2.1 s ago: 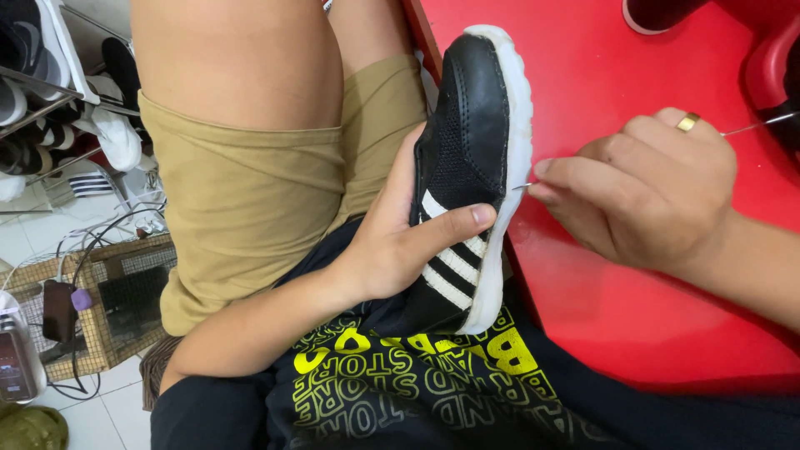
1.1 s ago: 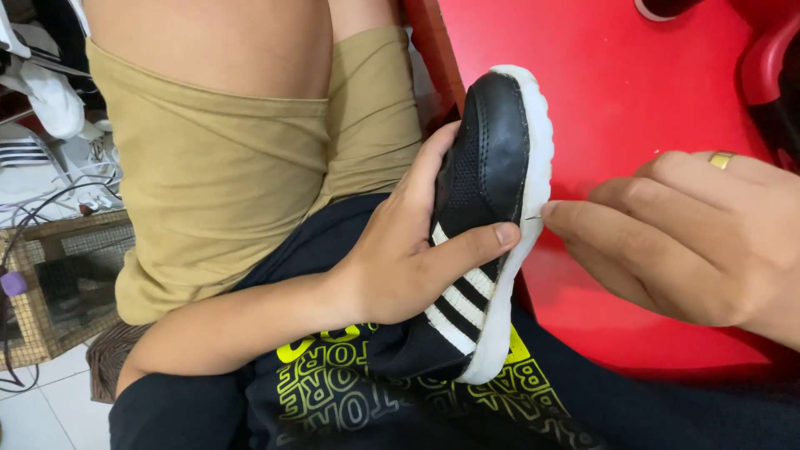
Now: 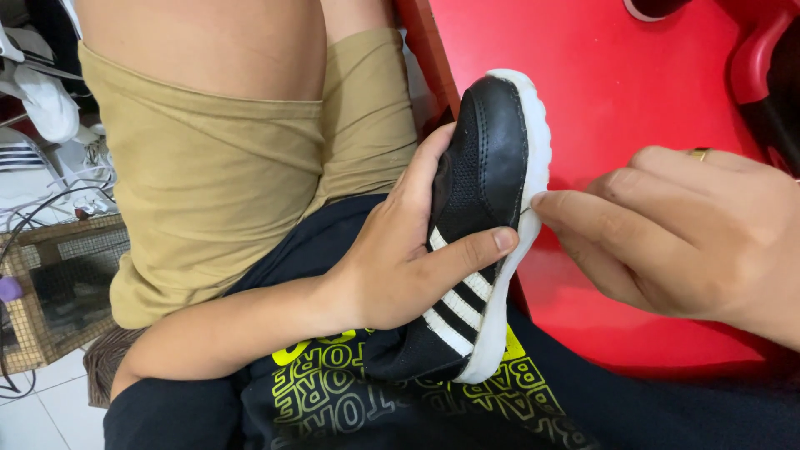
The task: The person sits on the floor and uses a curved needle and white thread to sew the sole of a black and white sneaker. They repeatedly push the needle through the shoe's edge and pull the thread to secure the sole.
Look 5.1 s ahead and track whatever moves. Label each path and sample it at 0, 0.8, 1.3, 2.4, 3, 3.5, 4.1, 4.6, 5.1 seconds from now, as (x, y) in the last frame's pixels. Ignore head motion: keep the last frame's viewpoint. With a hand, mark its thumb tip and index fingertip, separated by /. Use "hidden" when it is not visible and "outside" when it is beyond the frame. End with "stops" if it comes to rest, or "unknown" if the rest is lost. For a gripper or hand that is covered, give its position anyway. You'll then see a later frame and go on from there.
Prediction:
black and white sneaker: (482, 217) (484, 219) (485, 219) (485, 220) (512, 96) (517, 99) stops
curved metal needle tool: (528, 209) (528, 222) (528, 221) (527, 217) (582, 108) (558, 109) (555, 113) stops
left hand: (508, 237)/(472, 127) (508, 239)/(470, 126) (509, 239)/(470, 126) (508, 241)/(474, 127) (550, 106)/outside (547, 103)/(536, 19) (546, 101)/(534, 28) (549, 100)/(535, 29) (552, 101)/(537, 23)
right hand: (558, 207)/(550, 194) (563, 208)/(556, 202) (566, 211)/(553, 207) (566, 207)/(552, 203) (611, 118)/(602, 104) (586, 103)/(586, 92) (581, 107)/(592, 97) (586, 104)/(577, 99) (581, 106)/(589, 97)

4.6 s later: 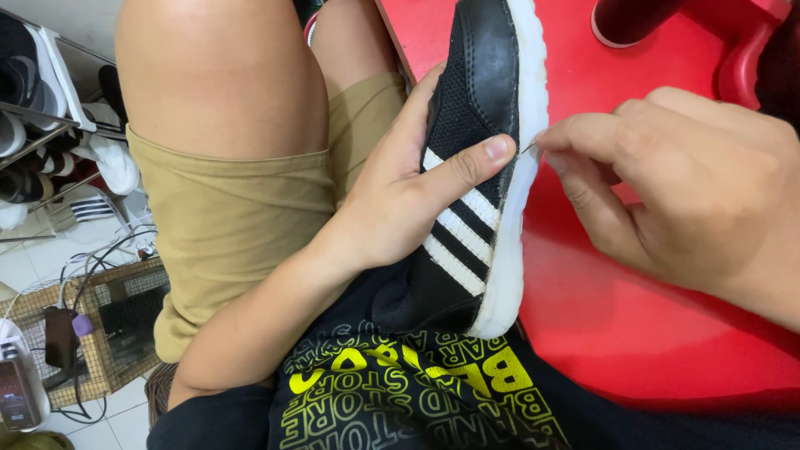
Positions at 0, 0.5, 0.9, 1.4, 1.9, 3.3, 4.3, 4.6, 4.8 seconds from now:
black and white sneaker: (480, 138) (484, 139) (483, 139) (485, 138) (485, 137) (487, 138) (500, 139) stops
curved metal needle tool: (528, 148) (527, 152) (532, 154) (529, 150) (533, 153) (536, 153) (546, 174) (551, 153) (570, 135)
left hand: (504, 143)/(494, 77) (507, 144)/(496, 71) (505, 142)/(496, 77) (509, 144)/(497, 78) (509, 144)/(497, 78) (514, 143)/(498, 73) (529, 137)/(483, 69) stops
right hand: (557, 137)/(548, 133) (549, 140)/(554, 132) (565, 134)/(558, 134) (566, 136)/(550, 130) (569, 127)/(554, 129) (571, 126)/(553, 130) (556, 142)/(584, 147) (568, 140)/(586, 145) (577, 130)/(612, 147)

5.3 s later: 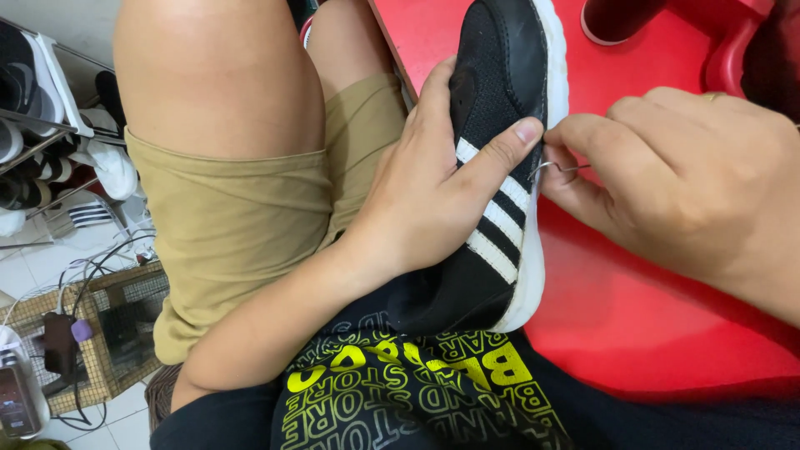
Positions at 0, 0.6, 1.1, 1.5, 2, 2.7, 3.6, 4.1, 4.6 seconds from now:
black and white sneaker: (499, 130) (500, 131) (468, 142) stops
curved metal needle tool: (554, 166) (540, 145) (551, 169) (521, 189) (510, 196) (512, 189) stops
left hand: (526, 128)/(470, 62) (515, 134)/(483, 62) (489, 164)/(479, 74) (483, 163)/(476, 72) (484, 158)/(478, 77) (484, 154)/(475, 70) stops
right hand: (556, 129)/(583, 143) (577, 145)/(589, 147) (611, 151)/(575, 142) (570, 160)/(529, 148) (563, 161)/(542, 163) (560, 157)/(544, 154) (561, 145)/(547, 146) stops

